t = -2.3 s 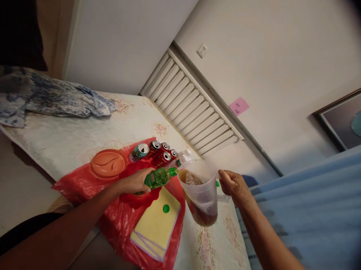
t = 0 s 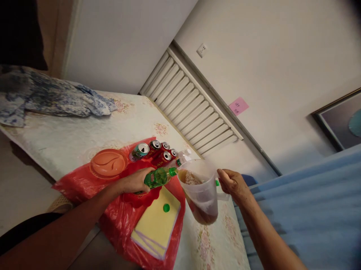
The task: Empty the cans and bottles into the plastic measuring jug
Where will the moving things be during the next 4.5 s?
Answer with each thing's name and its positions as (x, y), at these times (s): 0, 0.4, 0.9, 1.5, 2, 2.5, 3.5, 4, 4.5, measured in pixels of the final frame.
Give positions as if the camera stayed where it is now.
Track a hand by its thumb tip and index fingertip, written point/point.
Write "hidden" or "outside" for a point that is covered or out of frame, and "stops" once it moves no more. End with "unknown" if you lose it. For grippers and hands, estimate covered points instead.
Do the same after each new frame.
clear plastic measuring jug: (201, 191) (200, 191) (193, 192) (166, 170) (160, 169) stops
green plastic tea bottle: (156, 178) (156, 178) (154, 173) (142, 153) (137, 153) (135, 180) (181, 251) (186, 262) outside
green bottle cap: (166, 208) (166, 208) (166, 208) (166, 208) (166, 208) (169, 209) (242, 252) (252, 269) outside
left hand: (148, 190)/(157, 177) (148, 190)/(158, 176) (150, 186)/(158, 171) (143, 163)/(140, 147) (140, 163)/(137, 149) (140, 192)/(135, 172) outside/(178, 229) outside/(185, 239) outside/(195, 253)
right hand: (217, 169)/(224, 182) (217, 169)/(224, 183) (221, 177)/(226, 194) (191, 174)/(190, 186) (184, 177)/(176, 186) (166, 210)/(171, 199) (222, 240)/(222, 224) (231, 255)/(227, 244) (234, 261)/(229, 253)

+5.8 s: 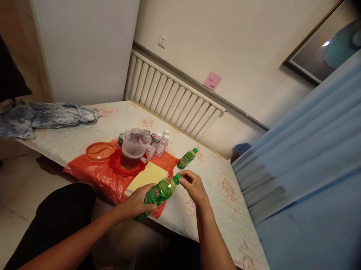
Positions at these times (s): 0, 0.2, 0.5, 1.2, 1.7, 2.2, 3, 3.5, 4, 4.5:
green plastic tea bottle: (157, 195) (159, 193) (164, 188) (183, 185) (194, 181) (196, 171) (195, 167) stops
green bottle cap: (178, 178) (179, 175) (181, 171) (200, 173) (209, 171) (207, 162) (204, 159) stops
left hand: (156, 206)/(161, 189) (159, 204)/(163, 187) (162, 200)/(166, 183) (152, 183)/(154, 181) (150, 183)/(151, 184) stops
right hand: (178, 179)/(178, 177) (178, 177)/(180, 174) (166, 194)/(169, 178) (182, 189)/(186, 184) (193, 182)/(195, 181) (193, 172)/(198, 173) unknown

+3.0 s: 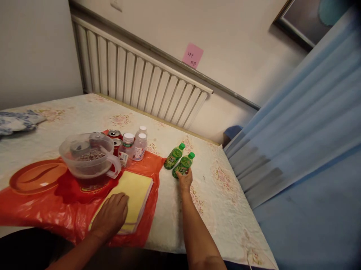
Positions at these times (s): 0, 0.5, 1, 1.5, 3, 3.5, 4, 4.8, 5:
left hand: (125, 203)/(128, 200) (125, 204)/(128, 200) (125, 204)/(128, 199) (125, 204)/(128, 199) (124, 204)/(128, 203) (123, 205)/(127, 204) (123, 204)/(127, 205) (130, 198)/(133, 197) (128, 200)/(131, 198)

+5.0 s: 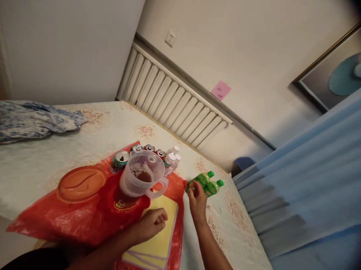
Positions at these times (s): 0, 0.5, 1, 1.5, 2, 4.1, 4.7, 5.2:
clear bottle with white and green label: (168, 163) (167, 165) (184, 198) (174, 219) (168, 228) (166, 241) (166, 240) (164, 239)
white bottle cap: (171, 157) (186, 168) (206, 183) (198, 195) (200, 201) hidden hidden hidden
left hand: (164, 226)/(165, 223) (162, 231)/(164, 227) (168, 224)/(165, 199) (172, 236)/(176, 210) (160, 237)/(173, 226) outside/(164, 238) (150, 269)/(163, 237) outside/(159, 235)
right hand: (191, 190)/(191, 183) (164, 164)/(164, 157) (198, 185)/(197, 179) (194, 194)/(189, 190) (200, 204)/(196, 201) unknown

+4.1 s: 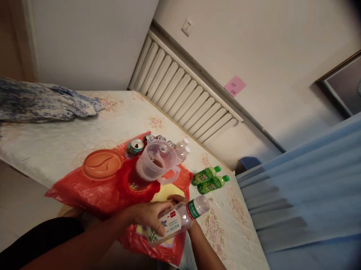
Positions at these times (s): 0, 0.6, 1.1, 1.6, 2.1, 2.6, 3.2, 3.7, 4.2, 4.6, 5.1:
clear plastic measuring jug: (154, 164) (154, 164) (155, 161) (168, 157) (211, 171) (213, 188) stops
clear bottle with white and green label: (176, 221) (176, 220) (174, 218) (171, 213) (167, 183) (161, 174) stops
left hand: (163, 241)/(174, 218) (163, 239)/(173, 217) (158, 240)/(170, 214) (153, 237)/(167, 209) (160, 201)/(167, 180) (158, 187)/(161, 170) stops

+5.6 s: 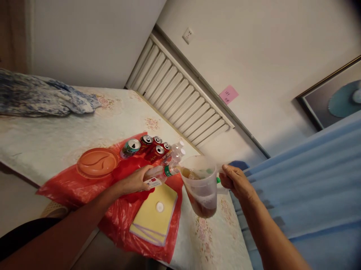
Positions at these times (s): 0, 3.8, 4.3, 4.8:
clear plastic measuring jug: (201, 187) (154, 165) stops
clear bottle with white and green label: (157, 176) (174, 213) stops
white bottle cap: (160, 207) (205, 198) (201, 198) (201, 197)
left hand: (151, 187)/(156, 172) (162, 226)/(173, 204) (163, 226)/(174, 208) (164, 224)/(175, 207)
right hand: (223, 164)/(228, 180) (200, 206)/(202, 197) (199, 202)/(195, 192) (200, 204)/(197, 191)

